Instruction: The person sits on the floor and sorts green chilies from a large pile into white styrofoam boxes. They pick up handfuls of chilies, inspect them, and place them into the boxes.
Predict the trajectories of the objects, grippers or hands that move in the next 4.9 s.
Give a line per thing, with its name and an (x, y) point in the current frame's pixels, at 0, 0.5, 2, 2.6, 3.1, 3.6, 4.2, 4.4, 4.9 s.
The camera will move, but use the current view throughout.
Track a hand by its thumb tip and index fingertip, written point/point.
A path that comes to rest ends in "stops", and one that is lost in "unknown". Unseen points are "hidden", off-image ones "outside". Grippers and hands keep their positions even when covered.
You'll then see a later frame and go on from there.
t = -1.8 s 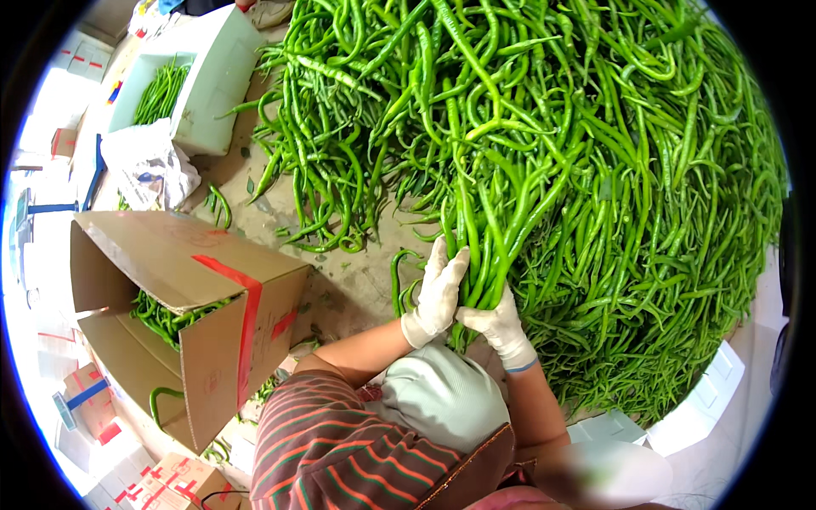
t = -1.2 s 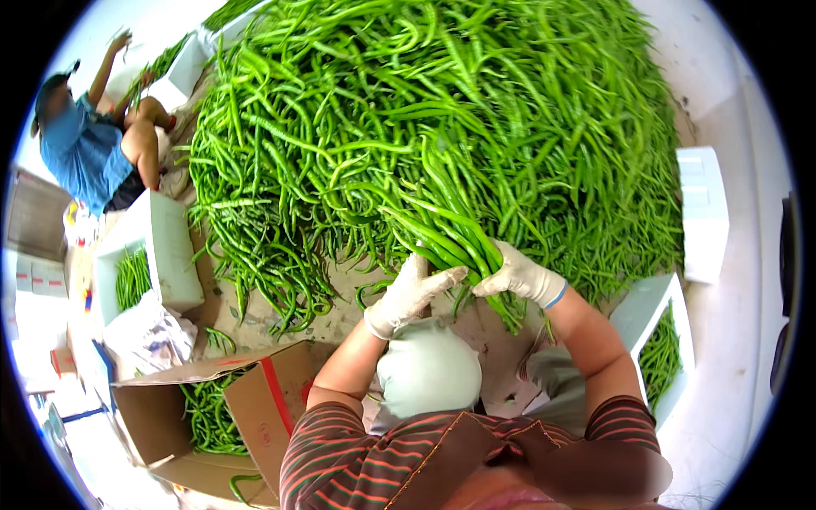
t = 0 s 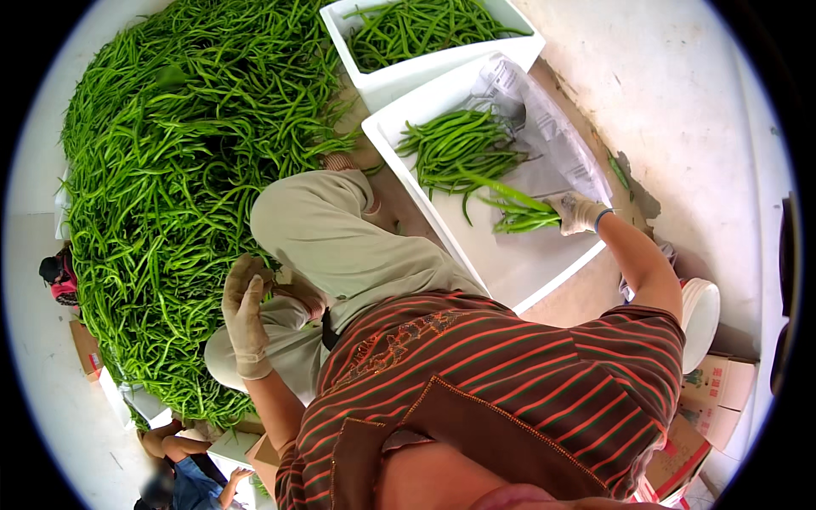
bunch of green chilies: (523, 210) (524, 246) (512, 249) (512, 249) (512, 249) hidden hidden hidden hidden
single green chili: hidden hidden (424, 185) (443, 9) hidden hidden hidden hidden hidden
bunch of green chilies: hidden hidden hidden hidden hidden hidden hidden (181, 200) (165, 272)
left hand: (255, 278)/(248, 256) (259, 277)/(252, 257) (259, 289)/(257, 276) (258, 286)/(255, 272) (250, 290)/(249, 276) (196, 245)/(202, 242) (186, 211)/(192, 204) (181, 205)/(185, 198) (168, 276)/(168, 260)
right hand: (563, 224)/(548, 208) (536, 250)/(514, 236) (418, 187)/(417, 182) (487, 3)/outside (345, 127)/(340, 115) (224, 254)/(220, 246) (256, 274)/(254, 263) (254, 276)/(252, 265) (227, 254)/(229, 242)

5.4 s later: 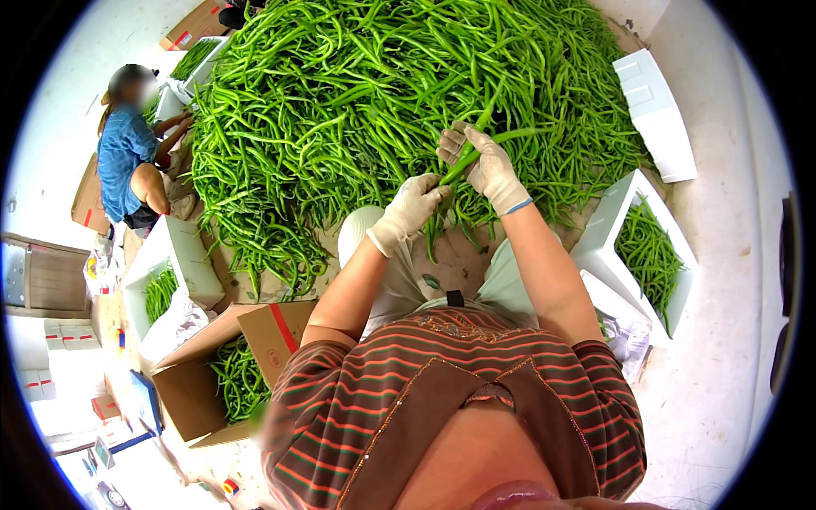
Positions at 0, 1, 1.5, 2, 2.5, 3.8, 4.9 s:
bunch of green chilies: (469, 156) (472, 140) (435, 170) (477, 151) (462, 141) (494, 165) (506, 182)
left hand: (446, 192)/(444, 191) (393, 141)/(388, 151) (436, 191)/(436, 197) (404, 155)/(408, 144) (457, 166)/(464, 144) (437, 162)/(432, 157) (452, 177)/(439, 177)
right hand: (470, 127)/(455, 127) (461, 128)/(448, 134) (432, 177)/(423, 164) (463, 144)/(464, 150) (455, 154)/(448, 130) (485, 150)/(481, 149) (510, 161)/(504, 156)

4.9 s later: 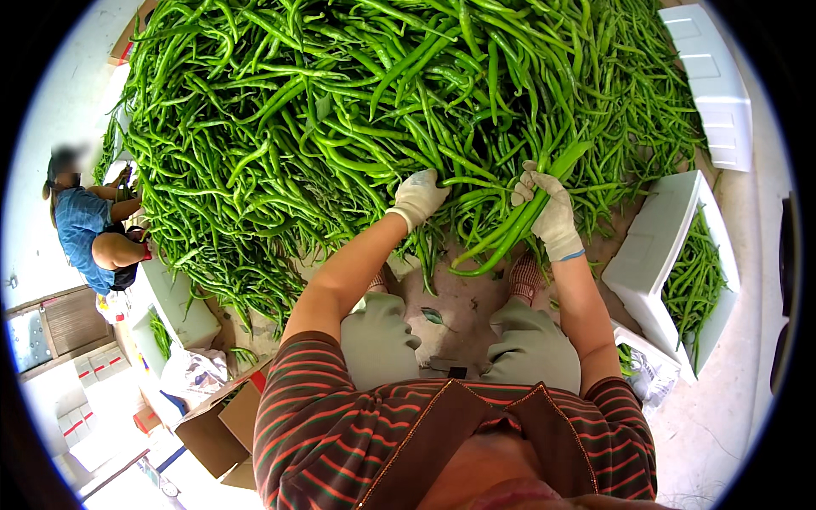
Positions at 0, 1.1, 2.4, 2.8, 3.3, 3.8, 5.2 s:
bunch of green chilies: (529, 210) (562, 212) (485, 238) (516, 229) (535, 230) (559, 235) (557, 235)
left hand: (450, 187)/(433, 185) (664, 122)/(653, 109) (455, 221)/(462, 224) (403, 226)/(426, 219) (440, 282)/(439, 276) (455, 301)/(457, 292) (447, 246)/(433, 240)
right hand: (536, 175)/(528, 166) (574, 176)/(566, 167) (470, 220)/(464, 210) (512, 204)/(507, 199) (530, 202)/(533, 191) (556, 214)/(558, 199) (544, 221)/(548, 210)

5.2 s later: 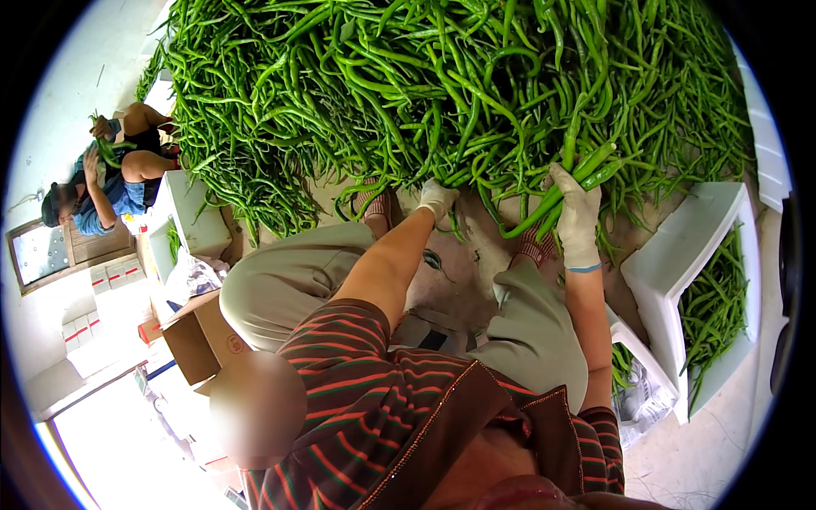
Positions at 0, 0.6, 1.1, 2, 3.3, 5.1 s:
bunch of green chilies: (567, 189) (567, 197) (378, 288) (386, 332) (412, 388) hidden
small handful of green chilies: (446, 204) (376, 262) (347, 335) (364, 353) (259, 337) (176, 334)
left hand: (459, 193)/(447, 186) (379, 275)/(377, 270) (355, 352)/(363, 335) (377, 354)/(384, 339) (324, 378)/(346, 326) (177, 342)/(175, 323)
right hand: (554, 169)/(561, 159) (561, 157)/(560, 146) (348, 264)/(351, 235) (363, 318)/(364, 292) (375, 401)/(400, 357) (581, 338)/(577, 334)

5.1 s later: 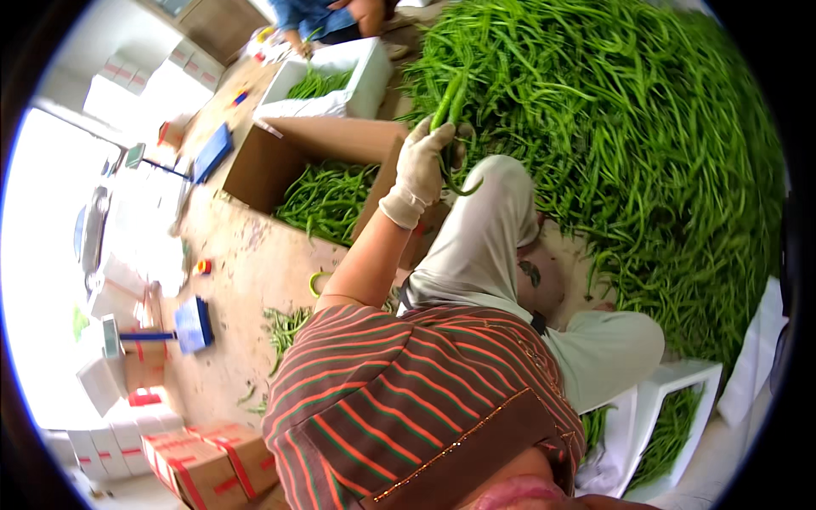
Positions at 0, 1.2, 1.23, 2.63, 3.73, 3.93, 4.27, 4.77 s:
thin curved green chili: hidden hidden hidden hidden (558, 249) (567, 235) hidden hidden
left hand: (447, 125)/(454, 117) (295, 157)/(286, 141) (312, 153)/(304, 134) (554, 139)/(544, 133) (556, 120)/(563, 123) (559, 128)/(559, 129) (568, 143)/(560, 125) (578, 145)/(586, 156)
right hand: (572, 409)/(567, 407) (654, 395)/(660, 392) (665, 390)/(671, 385) (582, 148)/(582, 140) (580, 255)/(580, 255) (593, 236)/(594, 238) (636, 173)/(637, 173) (639, 199)/(637, 201)

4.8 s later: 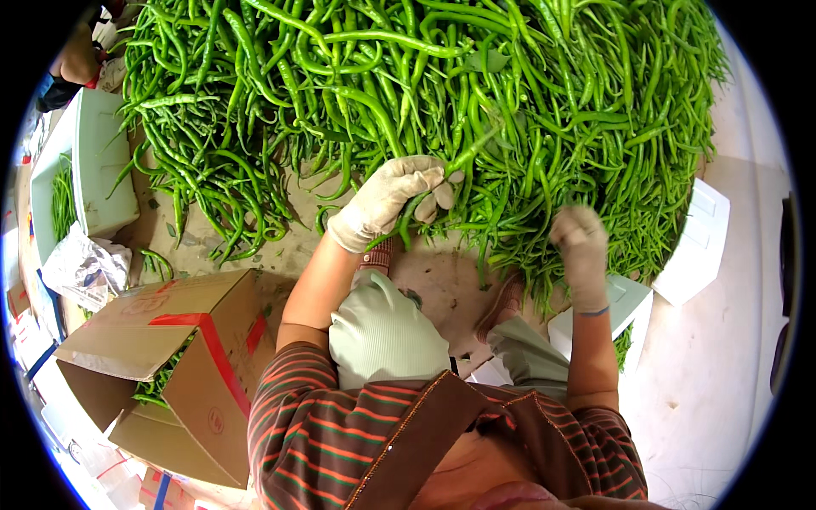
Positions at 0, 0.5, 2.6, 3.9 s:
long green chili: (456, 163) (397, 179) hidden hidden
left hand: (441, 177)/(458, 179) (392, 191)/(395, 183) (324, 323)/(324, 315) (369, 95)/(385, 88)
right hand: (557, 226)/(554, 222) (474, 270)/(466, 257) (225, 421)/(181, 354) (436, 94)/(435, 93)

